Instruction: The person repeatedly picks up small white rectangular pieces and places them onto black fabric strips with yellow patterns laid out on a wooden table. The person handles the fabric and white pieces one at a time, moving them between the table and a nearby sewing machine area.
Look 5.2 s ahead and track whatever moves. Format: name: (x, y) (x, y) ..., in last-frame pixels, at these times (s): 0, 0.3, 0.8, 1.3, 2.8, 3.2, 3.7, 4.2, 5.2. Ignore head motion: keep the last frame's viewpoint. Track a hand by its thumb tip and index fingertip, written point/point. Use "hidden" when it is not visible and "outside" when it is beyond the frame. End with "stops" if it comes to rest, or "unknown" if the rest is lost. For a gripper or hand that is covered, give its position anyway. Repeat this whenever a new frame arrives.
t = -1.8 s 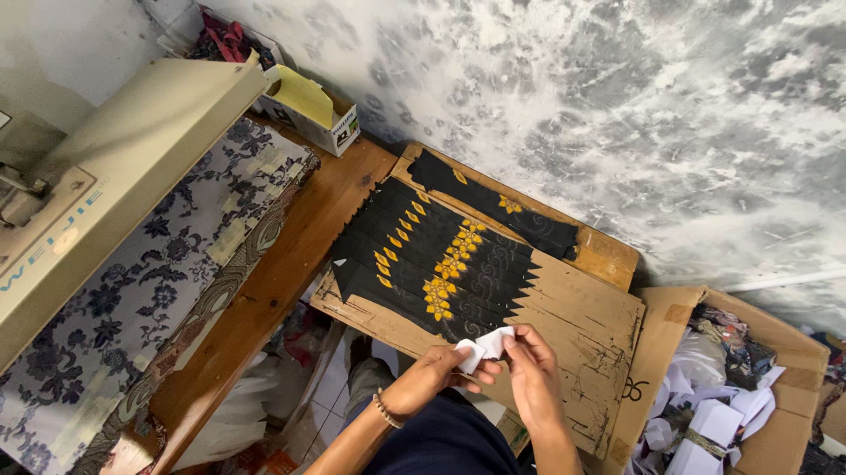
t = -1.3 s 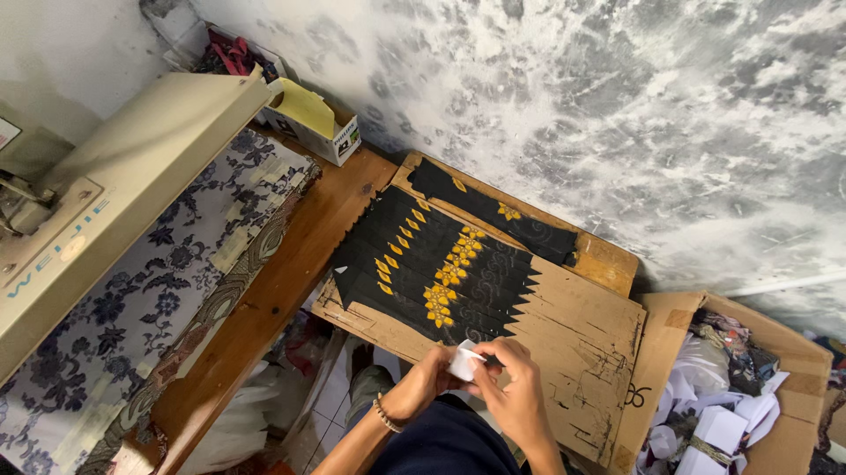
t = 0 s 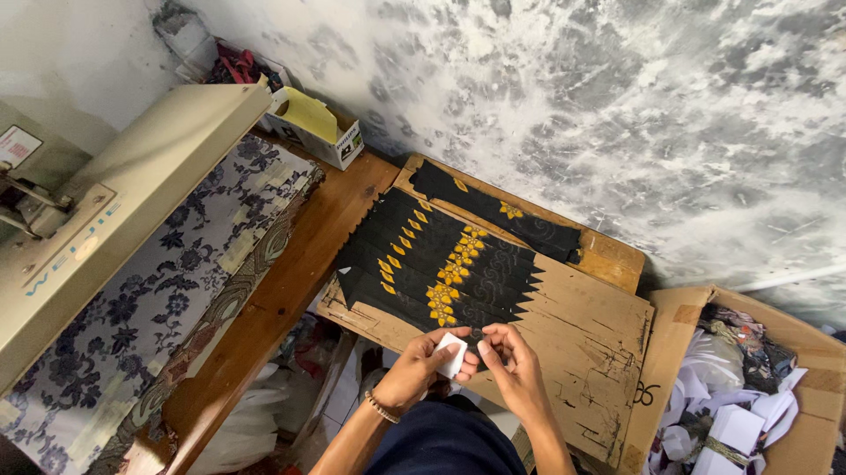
bunch of small white pieces: (451, 355) (447, 351) (443, 359) (433, 372) (476, 351) (476, 348) (472, 341) (423, 329) (308, 315)
left hand: (455, 347)/(470, 333) (461, 349)/(463, 345) (445, 340)/(458, 346) (441, 354)/(451, 355) (484, 356)/(479, 354) (483, 357)/(477, 355) (482, 338)/(483, 342) (431, 323)/(440, 312) (313, 307)/(321, 305)
right hand: (481, 344)/(481, 333) (478, 357)/(476, 349) (486, 352)/(483, 350) (482, 362)/(480, 359) (495, 362)/(495, 362) (494, 362)/(496, 365) (499, 359)/(507, 363) (464, 316)/(462, 320) (331, 269)/(332, 272)

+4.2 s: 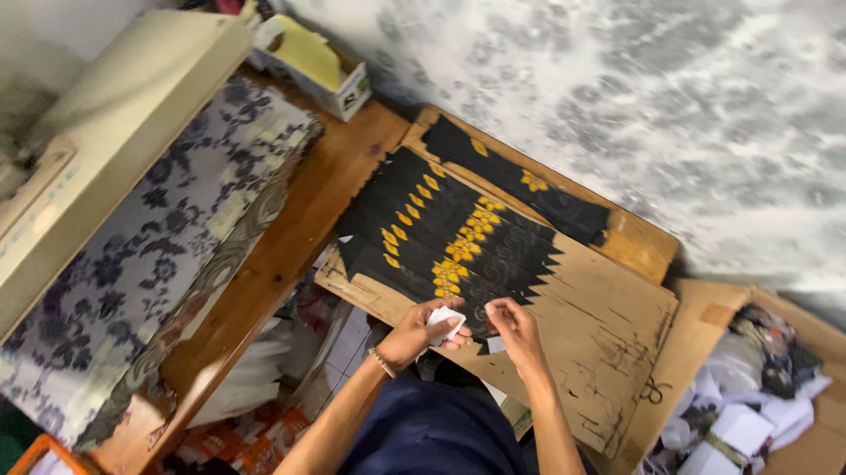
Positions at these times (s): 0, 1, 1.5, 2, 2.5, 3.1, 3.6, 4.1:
bunch of small white pieces: (444, 323) (317, 291) (294, 267) (326, 270) (323, 262) (324, 254) (318, 255) (318, 282)
small white rectangular piece: hidden (330, 251) (262, 252) (330, 259) (347, 253) (336, 244) (335, 254) (335, 254)
left hand: (454, 319)/(463, 304) (322, 283)/(331, 281) (286, 261)/(297, 273) (335, 267)/(336, 271) (332, 257)/(327, 260) (335, 249)/(328, 258) (329, 248)/(326, 261) (330, 278)/(327, 291)
right hand: (488, 310)/(486, 313) (344, 246)/(345, 250) (281, 263)/(270, 255) (340, 262)/(340, 264) (355, 253)/(356, 251) (342, 249)/(350, 236) (402, 205)/(410, 200) (435, 146)/(444, 139)

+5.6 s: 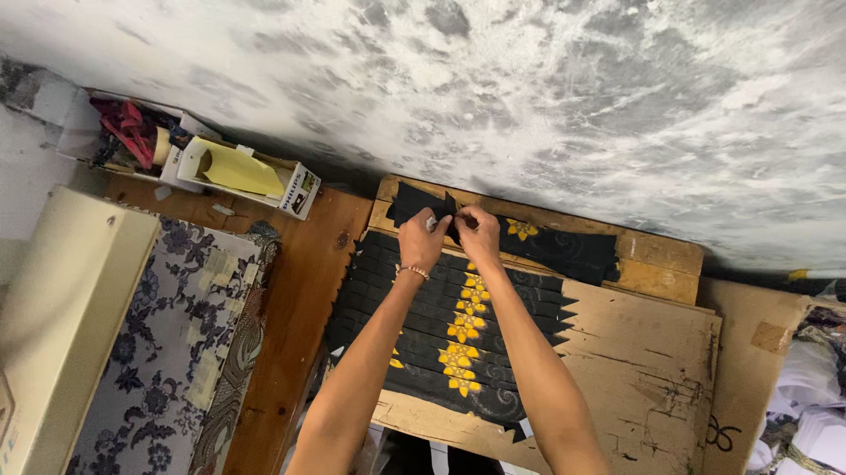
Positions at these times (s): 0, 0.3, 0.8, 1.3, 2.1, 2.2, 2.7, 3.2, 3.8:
bunch of small white pieces: (431, 223) (420, 220) (390, 220) (624, 280) (419, 341) (328, 347) (305, 410) (311, 390) (301, 401)
black fabric strip with yellow flowers: (505, 234) (505, 238) (492, 236) (545, 283) (541, 427) (464, 430) (414, 458) (419, 430) (405, 444)
left hand: (449, 217)/(433, 229) (442, 215)/(428, 224) (408, 213)/(396, 215) (667, 301)/(639, 272) (482, 328)/(466, 338) (367, 332)/(380, 322) (323, 400)/(314, 403) (329, 378)/(319, 397) (306, 389)/(311, 384)
right hand: (458, 218)/(458, 216) (464, 220)/(465, 219) (565, 239)/(565, 227) (642, 292)/(639, 284) (586, 412)/(583, 402) (555, 433)/(553, 424) (517, 463)/(519, 459) (523, 440)/(529, 425) (531, 445)/(542, 427)

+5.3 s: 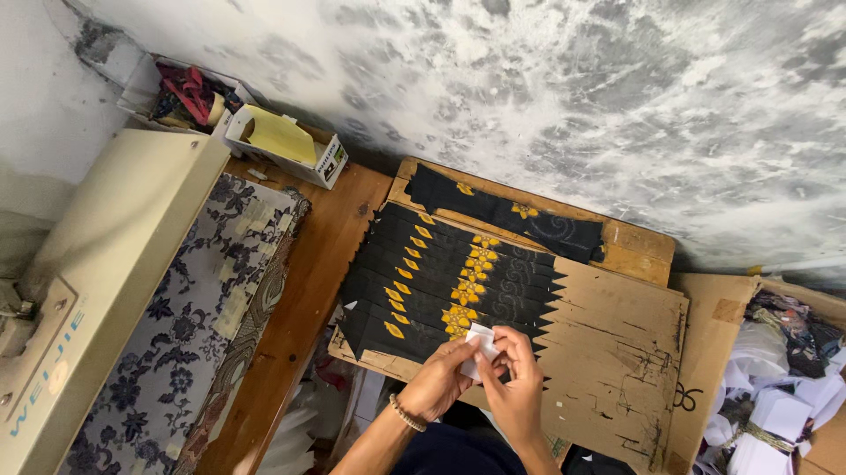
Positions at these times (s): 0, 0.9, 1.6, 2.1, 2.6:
bunch of small white pieces: (478, 350) (442, 345) (416, 330) (432, 344) (441, 349)
left hand: (471, 340)/(492, 347) (432, 326)/(464, 318) (406, 325)/(434, 314) (426, 340)/(455, 334) (441, 338)/(458, 344)
right hand: (476, 352)/(490, 329) (449, 361)/(461, 324) (451, 355)/(460, 325) (430, 354)/(441, 318) (444, 349)/(440, 324)

